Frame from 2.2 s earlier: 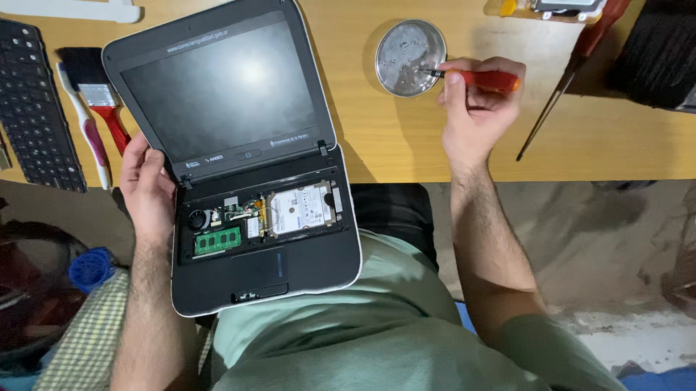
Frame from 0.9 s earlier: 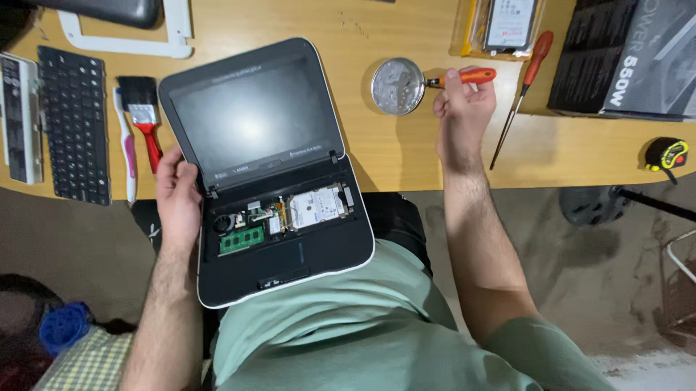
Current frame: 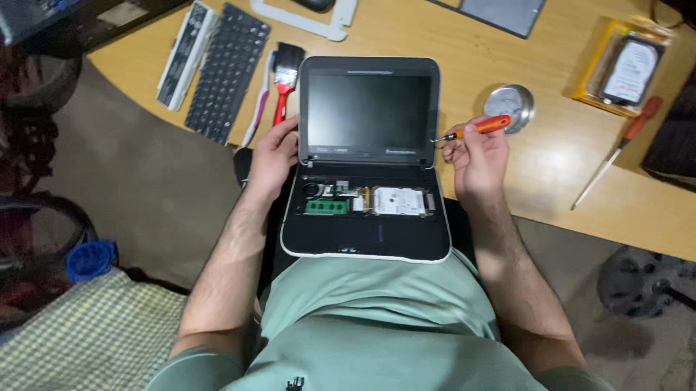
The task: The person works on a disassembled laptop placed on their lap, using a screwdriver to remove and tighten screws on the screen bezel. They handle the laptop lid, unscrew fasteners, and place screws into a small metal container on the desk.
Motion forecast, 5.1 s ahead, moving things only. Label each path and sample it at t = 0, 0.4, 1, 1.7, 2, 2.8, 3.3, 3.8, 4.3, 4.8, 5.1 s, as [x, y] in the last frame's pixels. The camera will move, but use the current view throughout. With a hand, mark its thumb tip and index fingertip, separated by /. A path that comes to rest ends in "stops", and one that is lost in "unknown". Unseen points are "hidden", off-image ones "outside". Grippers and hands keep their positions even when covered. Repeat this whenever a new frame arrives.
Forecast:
short orange-handled screwdriver: [471, 130] [465, 100] [488, 57] [470, 51] [468, 51] [465, 55] [464, 57] [464, 58] [454, 48] [441, 61] [441, 61]
left hand: [296, 132]/[302, 114] [373, 117]/[379, 98] [422, 64]/[429, 57] [420, 63]/[428, 58] [433, 63]/[429, 60] [419, 60]/[429, 58] [419, 60]/[429, 58] [426, 60]/[429, 58] [429, 65]/[429, 59] stops
right hand: [468, 124]/[475, 120] [463, 93]/[468, 91] [470, 54]/[482, 51] [452, 49]/[467, 48] [450, 50]/[467, 49] [450, 55]/[464, 50] [449, 57]/[464, 53] [447, 57]/[463, 53] [442, 64]/[458, 24] [437, 44]/[461, 49] [444, 63]/[462, 55]

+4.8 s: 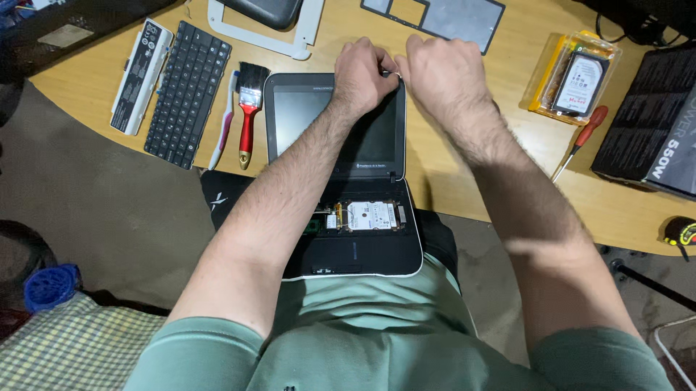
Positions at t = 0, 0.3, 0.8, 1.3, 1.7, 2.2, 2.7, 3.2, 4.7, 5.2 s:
right hand: [399, 57]/[423, 61] [407, 74]/[424, 67] [399, 74]/[427, 64] [402, 69]/[424, 56] [404, 69]/[409, 57] [411, 71]/[402, 65] [415, 72]/[427, 62] [401, 53]/[429, 63] [423, 64]/[418, 64] [424, 66]/[425, 72]

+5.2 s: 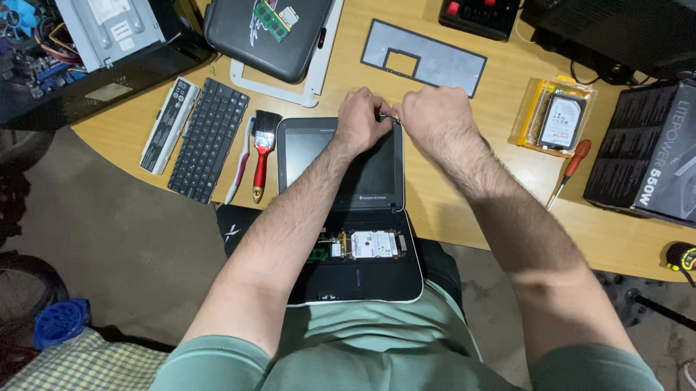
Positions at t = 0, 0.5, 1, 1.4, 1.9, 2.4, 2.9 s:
right hand: [416, 110]/[418, 115] [405, 106]/[414, 111] [425, 111]/[410, 101] [405, 113]/[410, 101] [419, 113]/[412, 107] [398, 117]/[419, 119] [403, 110]/[415, 111]

